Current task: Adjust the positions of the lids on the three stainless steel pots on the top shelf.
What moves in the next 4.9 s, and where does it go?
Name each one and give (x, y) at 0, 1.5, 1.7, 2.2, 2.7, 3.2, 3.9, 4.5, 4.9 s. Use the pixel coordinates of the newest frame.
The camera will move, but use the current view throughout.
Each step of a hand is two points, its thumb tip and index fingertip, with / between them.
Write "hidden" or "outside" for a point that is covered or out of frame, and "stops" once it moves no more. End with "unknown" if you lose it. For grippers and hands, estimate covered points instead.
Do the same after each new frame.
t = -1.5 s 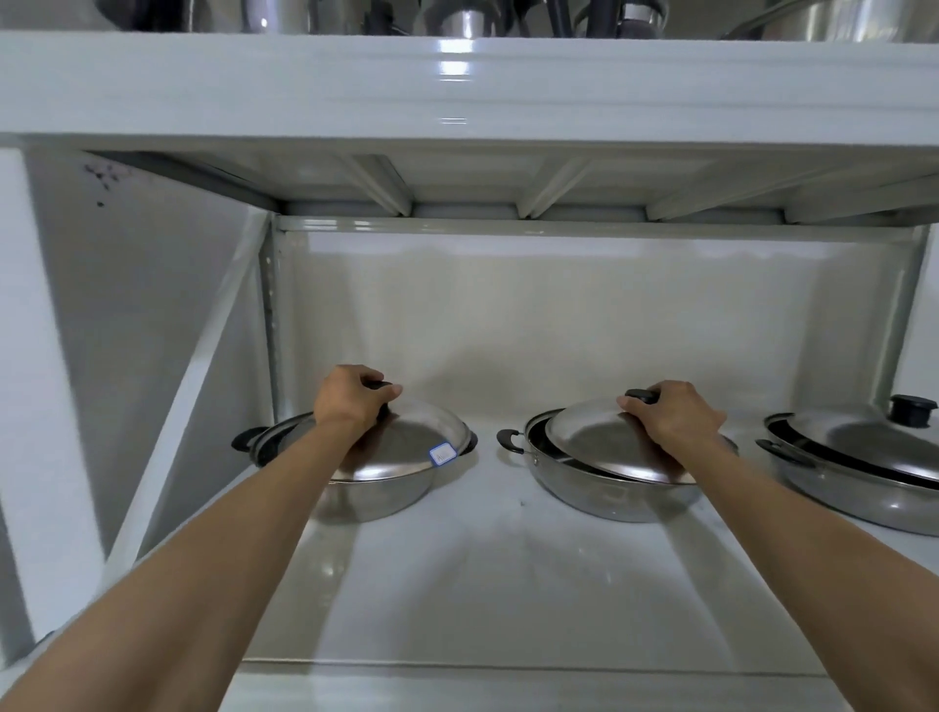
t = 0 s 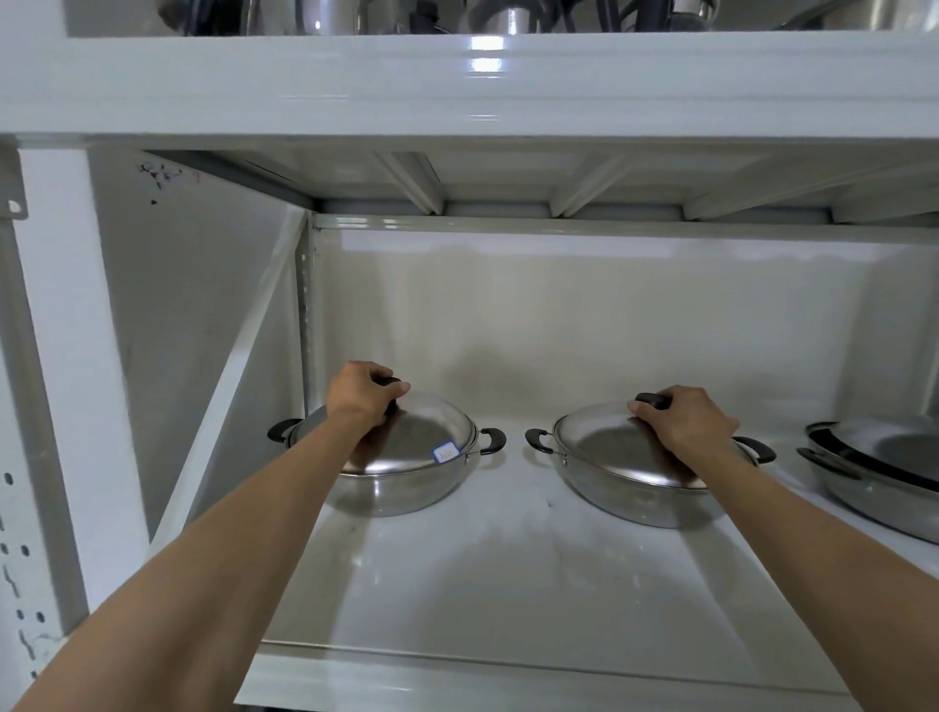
steel lid with black knob: (898, 446) (898, 446) (898, 446) (898, 446) (934, 460) (912, 459) (918, 462) (922, 463) outside
left hand: (408, 383)/(391, 376) (690, 398)/(680, 400) (795, 436)/(789, 439) (853, 463)/(801, 462) (815, 458)/(781, 451) (810, 460)/(779, 453) (807, 461)/(780, 456) (820, 461)/(782, 456) (844, 459)/(839, 465)
right hand: (635, 398)/(652, 410) (739, 388)/(751, 398) (840, 388)/(849, 399) outside outside (929, 411)/outside (920, 415)/outside (929, 408)/outside (886, 399)/(890, 412)

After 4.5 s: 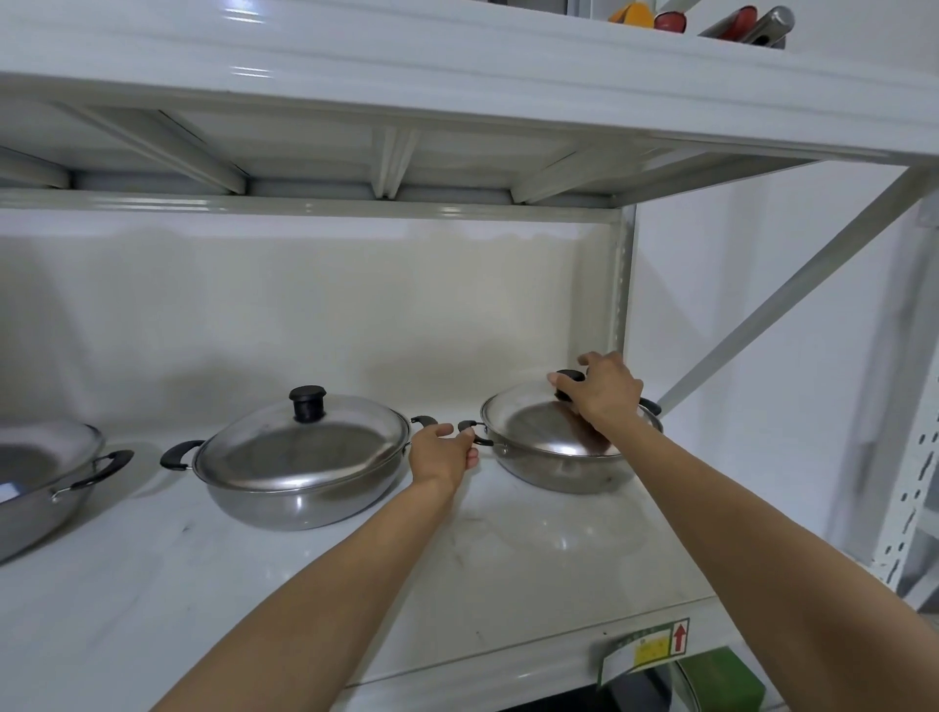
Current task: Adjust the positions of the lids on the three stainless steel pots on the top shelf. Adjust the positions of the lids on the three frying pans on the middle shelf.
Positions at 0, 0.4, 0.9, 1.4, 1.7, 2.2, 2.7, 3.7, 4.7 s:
large glass lid with brown knob: hidden hidden outside outside outside outside outside outside (337, 703)
left hand: (468, 432)/(451, 430) (451, 432)/(454, 437) (246, 540)/(272, 545) outside outside outside outside outside outside
right hand: (552, 371)/(581, 365) (497, 369)/(514, 379) (329, 466)/(346, 492) outside outside outside outside/(349, 678) (309, 677)/(353, 670) (320, 654)/(358, 649)

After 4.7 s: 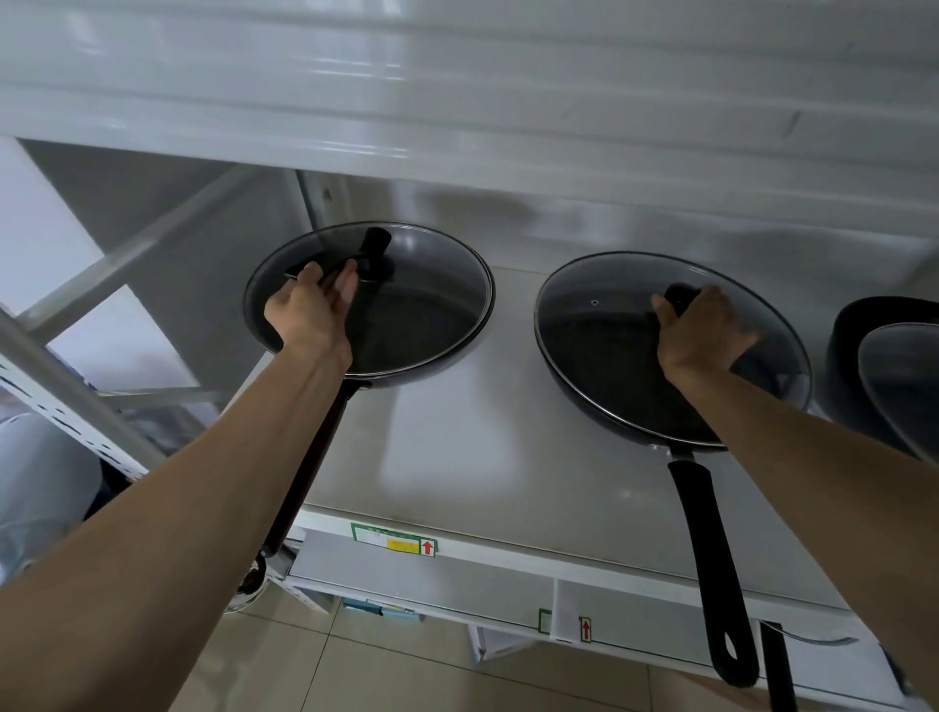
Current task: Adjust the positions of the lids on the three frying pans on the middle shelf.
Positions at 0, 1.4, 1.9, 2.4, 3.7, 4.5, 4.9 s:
small glass lid with brown knob: (904, 385) (904, 385) (904, 385) (904, 385) outside outside outside
left hand: (322, 273)/(330, 271) (657, 352)/(670, 358) outside outside outside outside outside
right hand: (665, 292)/(704, 305) (755, 338)/(766, 346) outside outside outside outside outside

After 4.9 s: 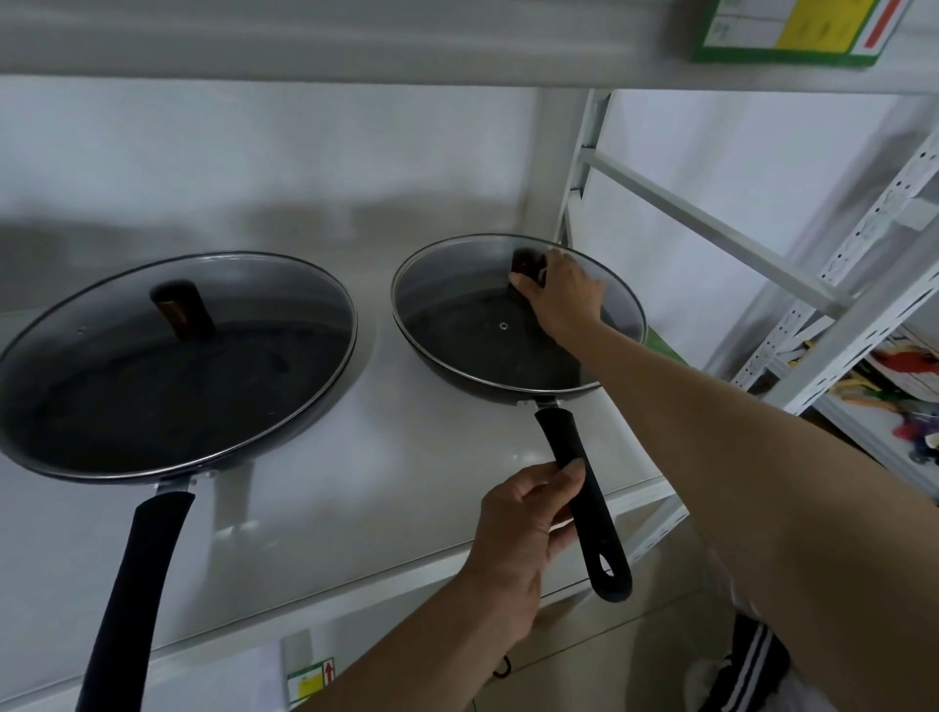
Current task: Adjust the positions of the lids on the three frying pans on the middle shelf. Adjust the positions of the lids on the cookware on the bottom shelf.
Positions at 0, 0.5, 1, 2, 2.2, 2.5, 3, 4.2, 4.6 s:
small steel lid with black knob: hidden hidden hidden (27, 662) (27, 662) (27, 662) (59, 619) (56, 595) (54, 591)
glass lid with gold crown knob: hidden hidden hidden (240, 593) (240, 593) (240, 593) (262, 564) (273, 525) (274, 521)
left hand: (584, 473)/(588, 475) (529, 458)/(534, 465) (374, 670)/(404, 659) (128, 699)/(148, 693) (101, 676)/(111, 676) (65, 653)/(67, 666) (44, 613)/(27, 617) (39, 586)/(13, 583) (35, 585)/(4, 589)
right hand: (517, 272)/(542, 269) (515, 302)/(541, 299) (386, 540)/(395, 538) (215, 664)/(238, 662) (223, 627)/(240, 630) (224, 585)/(242, 599) (233, 559)/(272, 530) (244, 514)/(288, 493) (243, 507)/(285, 487)

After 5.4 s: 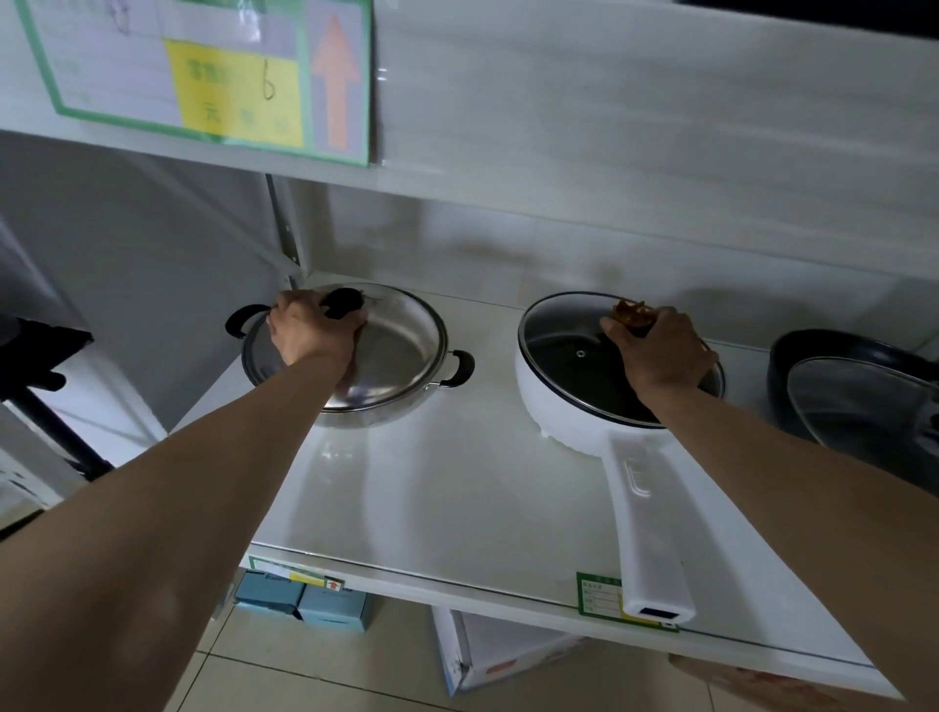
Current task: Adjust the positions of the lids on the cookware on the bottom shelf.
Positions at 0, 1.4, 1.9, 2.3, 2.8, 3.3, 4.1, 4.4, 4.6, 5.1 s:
glass lid with black stand handle: (874, 414) (874, 414) (874, 414) (874, 414) outside outside outside outside outside outside
left hand: (364, 310)/(326, 304) (471, 371)/(454, 365) outside/(916, 603) outside outside outside outside outside outside outside
right hand: (608, 314)/(656, 322) (662, 367)/(688, 368) outside outside outside outside outside outside outside outside

